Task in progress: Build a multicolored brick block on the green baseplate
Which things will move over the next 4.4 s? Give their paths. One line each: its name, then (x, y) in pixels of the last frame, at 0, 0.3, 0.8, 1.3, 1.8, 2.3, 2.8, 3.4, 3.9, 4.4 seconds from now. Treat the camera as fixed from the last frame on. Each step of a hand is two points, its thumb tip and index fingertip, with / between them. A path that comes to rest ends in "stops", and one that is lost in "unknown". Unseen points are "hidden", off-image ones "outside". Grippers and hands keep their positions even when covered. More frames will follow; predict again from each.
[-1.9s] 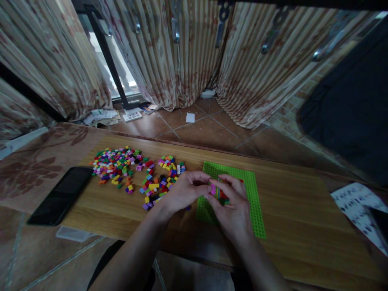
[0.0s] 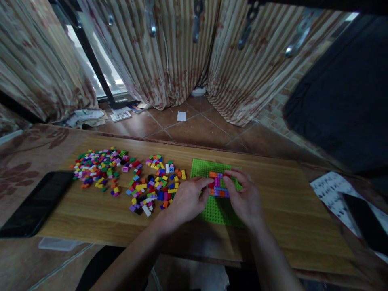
small blue brick: hidden hidden hidden hidden hidden hidden hidden (204, 180) (205, 187) (215, 178)
left hand: (209, 190)/(217, 184) (210, 191)/(217, 185) (209, 190)/(216, 184) (172, 166)/(177, 161) (171, 177)/(178, 181) (184, 187)/(183, 188) (190, 176)/(190, 180) (205, 178)/(207, 178) (207, 180)/(206, 189) (204, 180)/(208, 182)
right hand: (226, 177)/(224, 173) (218, 178)/(220, 172) (216, 177)/(219, 171) (232, 172)/(229, 171) (215, 187)/(209, 182) (195, 194)/(187, 192) (215, 184)/(212, 180) (212, 185)/(209, 177) (210, 189)/(205, 186) (219, 181)/(215, 178)

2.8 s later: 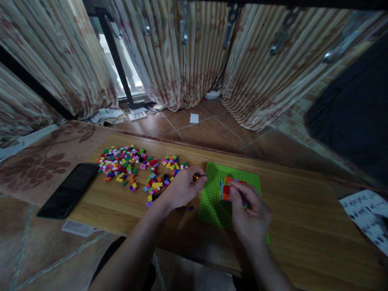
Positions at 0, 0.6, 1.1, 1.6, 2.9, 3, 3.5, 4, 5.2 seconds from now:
small blue brick: hidden (221, 184) (222, 191) (232, 183) (224, 186) (224, 184) (225, 186) (226, 189) (230, 185)
left hand: (207, 179)/(206, 182) (223, 182)/(224, 182) (225, 184)/(222, 193) (220, 184)/(224, 187) (227, 195)/(228, 198) (229, 192)/(227, 198) (229, 192)/(227, 202) (229, 186)/(225, 193) (224, 190)/(232, 188)
right hand: (233, 190)/(229, 185) (230, 190)/(226, 182) (227, 194)/(221, 190) (237, 187)/(232, 183) (228, 192)/(226, 187) (228, 192)/(226, 186) (224, 195)/(222, 184) (224, 194)/(225, 183) (231, 190)/(230, 181)

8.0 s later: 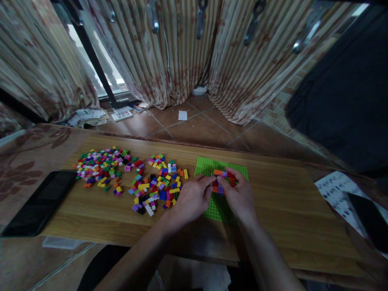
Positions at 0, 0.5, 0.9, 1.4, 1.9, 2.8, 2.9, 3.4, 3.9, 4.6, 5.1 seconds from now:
dark blue brick: hidden hidden hidden hidden hidden hidden hidden hidden (189, 181) (210, 185) (210, 185)
left hand: (211, 188)/(218, 182) (210, 189)/(218, 181) (205, 185)/(213, 178) (207, 186)/(212, 187) (167, 163)/(169, 163) (160, 201)/(163, 195) (159, 198)/(163, 194) (157, 188)/(159, 189) (191, 173)/(190, 179) (210, 178)/(209, 182) (208, 179)/(208, 182)
right hand: (219, 175)/(224, 168) (219, 176)/(223, 168) (231, 173)/(229, 168) (231, 173)/(226, 168) (218, 188)/(218, 171) (220, 186)/(219, 174) (220, 187)/(219, 175) (226, 182)/(225, 173) (230, 175)/(226, 172) (229, 176)/(223, 173) (228, 176)/(223, 173)

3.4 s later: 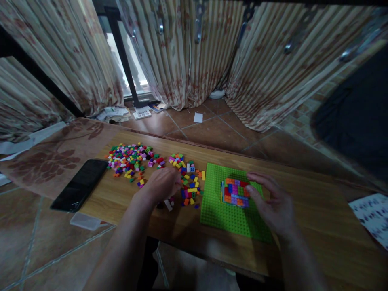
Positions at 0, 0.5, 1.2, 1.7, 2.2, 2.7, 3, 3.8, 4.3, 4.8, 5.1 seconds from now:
dark blue brick: hidden (209, 182) (229, 188) stops
left hand: (176, 184)/(177, 186) (213, 174)/(210, 179) (230, 182)/(228, 185) (227, 182)/(228, 185) (230, 187)/(227, 185) (229, 187)/(228, 185) (233, 187)/(227, 185) (186, 154)/(183, 158) (162, 147)/(161, 151) (157, 147)/(157, 151) (160, 147)/(159, 152)
right hand: (248, 187)/(247, 178) (253, 181)/(249, 177) (252, 181)/(245, 178) (251, 181)/(244, 178) (246, 182)/(241, 177) (243, 182)/(235, 179) (244, 182)/(236, 179) (193, 216)/(190, 209) (185, 201)/(182, 197) (167, 210)/(167, 200) (172, 203)/(170, 200)

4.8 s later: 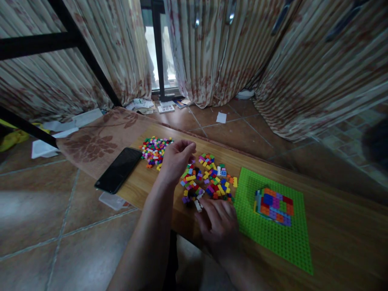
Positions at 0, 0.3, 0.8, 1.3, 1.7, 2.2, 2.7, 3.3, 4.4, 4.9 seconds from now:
long white brick: (198, 206) (199, 203) (200, 200) (255, 199) (274, 204) (269, 209) (269, 207) (274, 204) stops
left hand: (199, 145)/(196, 148) (203, 145)/(198, 150) (212, 150)/(205, 152) (237, 168)/(232, 169) (271, 203)/(266, 206) (267, 206)/(268, 210) (264, 203)/(264, 208) (268, 202)/(266, 206) (272, 201)/(263, 208) (270, 199)/(264, 203)
right hand: (199, 210)/(199, 200) (202, 204)/(200, 200) (202, 201)/(200, 202) (259, 204)/(252, 199) (279, 212)/(273, 208) (269, 215)/(267, 217) (274, 215)/(270, 215) (282, 210)/(274, 208) (274, 203)/(286, 192) (273, 202)/(282, 190)

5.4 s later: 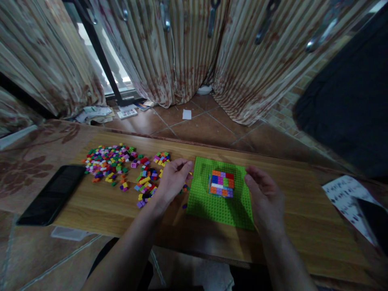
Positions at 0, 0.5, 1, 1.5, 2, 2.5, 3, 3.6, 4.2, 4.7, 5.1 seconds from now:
long white brick: hidden hidden (154, 195) (154, 195) (154, 195) (155, 196) (163, 191) (202, 182) (220, 185) stops
left hand: (194, 164)/(193, 170) (182, 156)/(181, 161) (156, 148)/(157, 154) (149, 147)/(149, 153) (147, 148)/(148, 153) (145, 148)/(145, 152) (150, 150)/(149, 156) (203, 182)/(202, 184) (209, 178)/(204, 190) (215, 185)/(211, 190) (216, 185)/(213, 189)
right hand: (246, 176)/(248, 169) (220, 190)/(223, 169) (188, 206)/(180, 201) (176, 198)/(174, 188) (174, 194)/(167, 186) (155, 200)/(159, 189) (163, 195)/(164, 185) (198, 186)/(199, 179) (227, 189)/(222, 186) (222, 187)/(221, 187) (221, 186)/(221, 187)

